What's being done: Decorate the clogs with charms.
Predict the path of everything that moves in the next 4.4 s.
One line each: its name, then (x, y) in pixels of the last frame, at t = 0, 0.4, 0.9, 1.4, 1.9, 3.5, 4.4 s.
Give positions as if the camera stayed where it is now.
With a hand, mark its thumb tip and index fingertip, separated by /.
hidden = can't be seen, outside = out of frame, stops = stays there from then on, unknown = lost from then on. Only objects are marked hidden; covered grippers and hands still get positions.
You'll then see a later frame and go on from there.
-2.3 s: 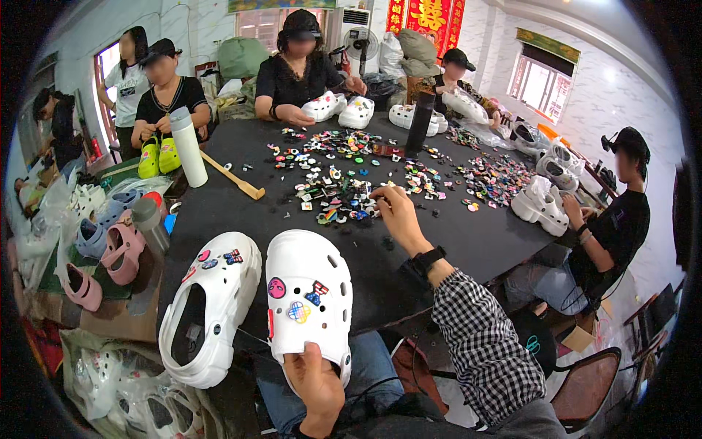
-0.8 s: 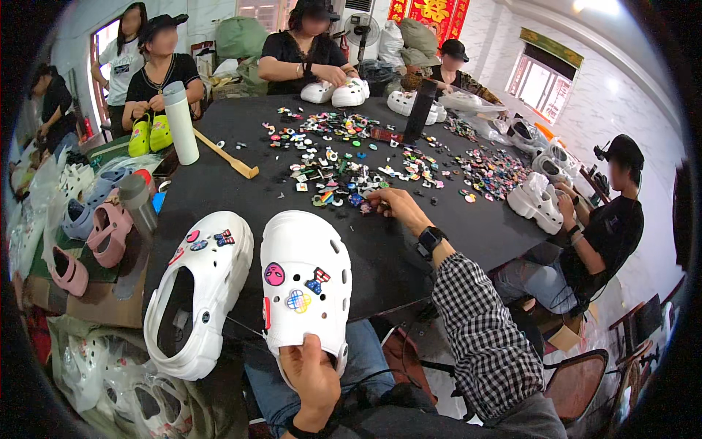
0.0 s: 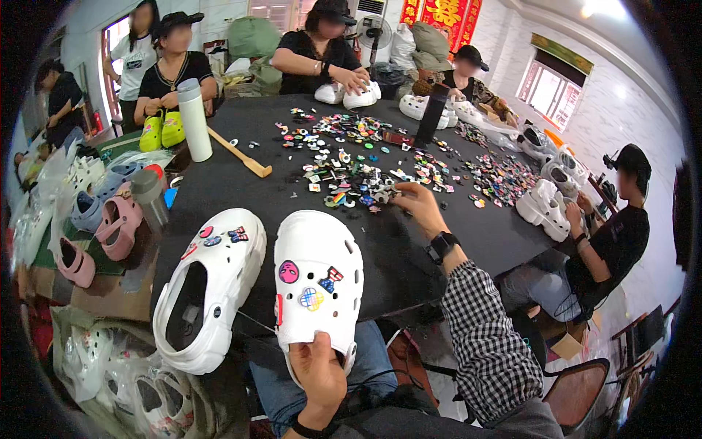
pastel plaid charm: (310, 299) (314, 297) (326, 301) (331, 302) (330, 304) hidden hidden
left hand: (320, 334)/(306, 308) (326, 331)/(313, 306) (339, 338)/(319, 310) (339, 339)/(322, 311) (337, 336)/(327, 314) (342, 340)/(323, 318) (287, 317)/(310, 296)
right hand: (395, 199)/(393, 190) (390, 250)/(377, 243) (358, 325)/(355, 309) (353, 326)/(354, 312) (352, 326)/(355, 311) (312, 317)/(331, 313) (391, 189)/(405, 194)

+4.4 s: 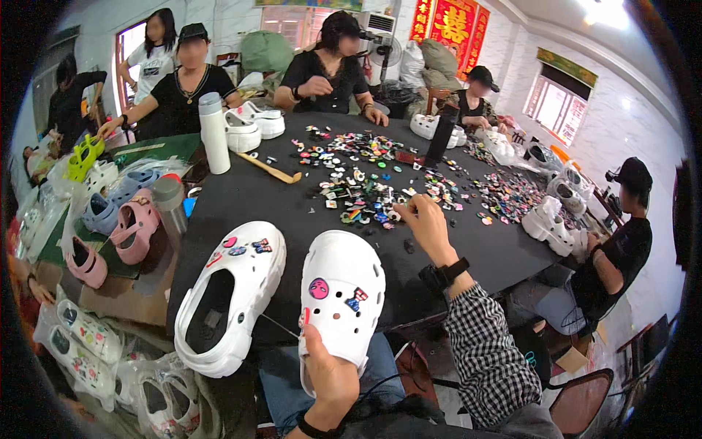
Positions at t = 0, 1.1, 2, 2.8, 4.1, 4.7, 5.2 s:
white clog with round pink charm: (341, 302) (343, 308) (345, 306) (340, 322) (343, 318) (341, 310) (345, 283)
black-haired girl charm: (397, 206) (352, 338) (346, 344) (348, 350) (341, 309) (346, 282) (343, 249)
left hand: (303, 325)/(324, 307) (339, 351)/(334, 327) (346, 354)/(333, 332) (351, 360)/(331, 338) (370, 394)/(354, 356) (341, 398)/(352, 373) (363, 362)/(367, 329)
right hand: (400, 207)/(413, 211) (356, 345)/(361, 330) (354, 351)/(353, 336) (357, 356)/(337, 293) (349, 309)/(341, 245) (355, 268)/(338, 236) (378, 226)/(386, 220)

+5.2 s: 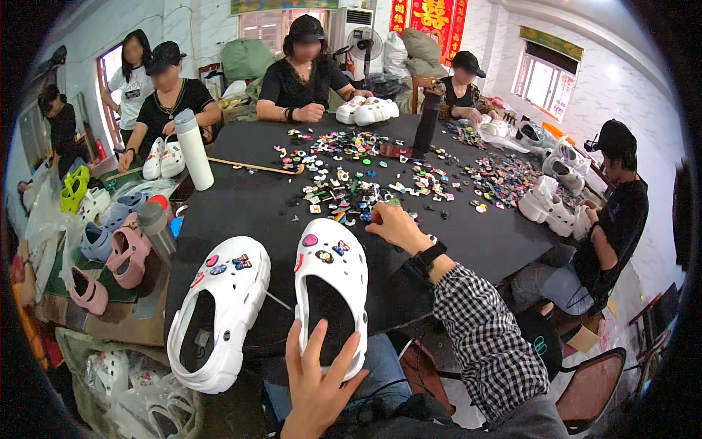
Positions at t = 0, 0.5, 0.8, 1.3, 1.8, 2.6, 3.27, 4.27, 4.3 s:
white clog with pink heart charm: (218, 313) (218, 313) (220, 311) (218, 334) (215, 339) (267, 328) (260, 315) (269, 328) (269, 329)
black-haired girl charm: (325, 257) (320, 236) stops
round blue pinwheel charm: (217, 269) (217, 269) (219, 280) (213, 333) (215, 333) (273, 337) hidden hidden hidden
left hand: (358, 369)/(355, 338) (256, 365)/(224, 336) (249, 375)/(228, 359) (289, 387)/(273, 377) (255, 381)/(253, 349) (286, 362)/(274, 341) (278, 370)/(276, 347) (283, 367)/(268, 343) (284, 367)/(268, 343)
right hand: (369, 226)/(377, 218) (373, 223)/(381, 218) (377, 202)/(374, 205) (260, 375)/(235, 352) (258, 356)/(236, 335) (305, 368)/(288, 362) (263, 373)/(256, 360) (365, 240)/(384, 252) (375, 222)/(391, 237)

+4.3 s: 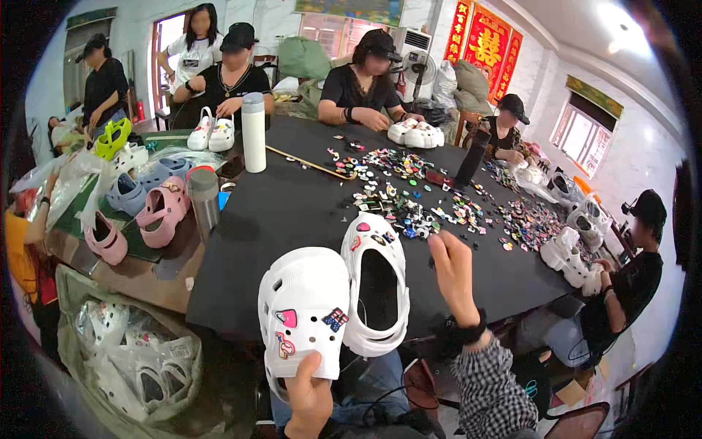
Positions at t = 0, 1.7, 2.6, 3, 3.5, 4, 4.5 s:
white clog with pink heart charm: (304, 318) (291, 323) (302, 321) (291, 319) (287, 317) (278, 328) (273, 329)
purple-haired girl charm: hidden (325, 352) (328, 355) (320, 354) (309, 352) (297, 350) hidden
left hand: (312, 356)/(299, 331) (316, 370)/(301, 347) (327, 365)/(316, 347) (308, 365)/(290, 343) (311, 369)/(282, 341) (299, 366)/(281, 347) (307, 366)/(291, 348)
right hand: (429, 239)/(439, 255) (326, 357)/(332, 343) (337, 358)/(337, 346) (320, 369)/(312, 351) (319, 358)/(303, 336) (310, 354)/(252, 289) (296, 316)/(251, 285)

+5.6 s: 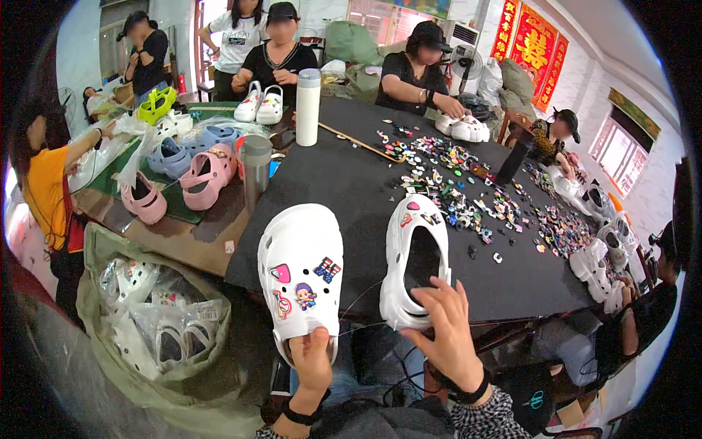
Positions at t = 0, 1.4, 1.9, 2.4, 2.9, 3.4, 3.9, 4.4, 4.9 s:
white clog with pink heart charm: (301, 280) (317, 291) (299, 281) (302, 284) (298, 282) (304, 281) (297, 286) stops
purple-haired girl charm: (305, 296) (300, 302) (281, 295) (289, 300) (282, 301) (282, 300) (282, 308) stops
pink sunglasses charm: hidden hidden hidden (476, 247) (487, 245) (516, 202) (488, 234) (482, 235) (482, 235)
left hand: (315, 330)/(302, 309) (325, 335)/(328, 330) (311, 338)/(299, 320) (320, 337)/(302, 313) (315, 338)/(298, 316) (316, 329)/(313, 345) (316, 336)/(315, 348) (317, 346)/(295, 324) (318, 343)/(293, 320)
right hand: (405, 332)/(417, 294) (389, 341)/(406, 305) (480, 270)/(477, 265) (467, 252)/(469, 246) (478, 248)/(476, 244) (499, 203)/(495, 196) (482, 236)/(483, 232) (494, 253)/(495, 251) (494, 247)/(490, 246)

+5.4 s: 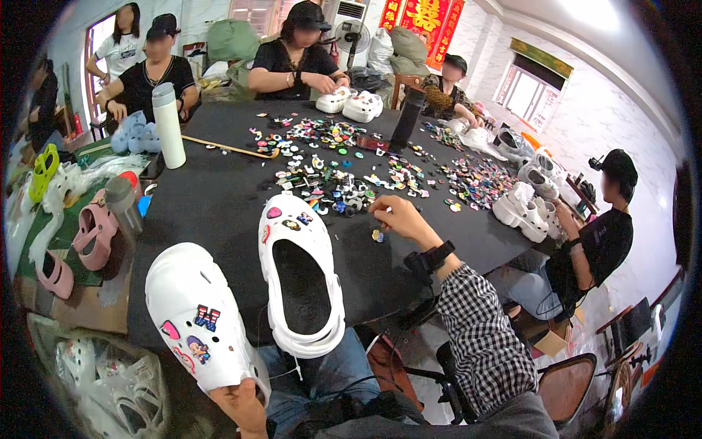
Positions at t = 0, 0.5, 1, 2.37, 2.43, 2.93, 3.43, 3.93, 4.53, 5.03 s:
white clog with pink heart charm: (202, 322) (202, 321) (202, 320) (198, 327) (196, 328) (173, 324) (169, 323) (163, 325) (164, 316) (163, 311)
purple-haired girl charm: (199, 349) (200, 349) (200, 348) (188, 352) (186, 354) (151, 354) (144, 361) hidden hidden hidden
left hand: (245, 378)/(218, 359) (249, 379)/(224, 361) (250, 380)/(220, 361) (232, 374)/(235, 392) (231, 377)/(231, 390) (207, 399)/(188, 381) (179, 398)/(175, 393) (172, 376)/(173, 377) (186, 359)/(183, 356) (201, 357)/(196, 350)
right hand: (376, 214)/(373, 212) (350, 212)/(354, 202) (360, 209)/(356, 206) (375, 193)/(367, 190) (376, 192)/(368, 190) (370, 201)/(362, 196) (360, 201)/(358, 195) (362, 200)/(358, 195) (354, 213)/(349, 206) (346, 204)/(338, 197)

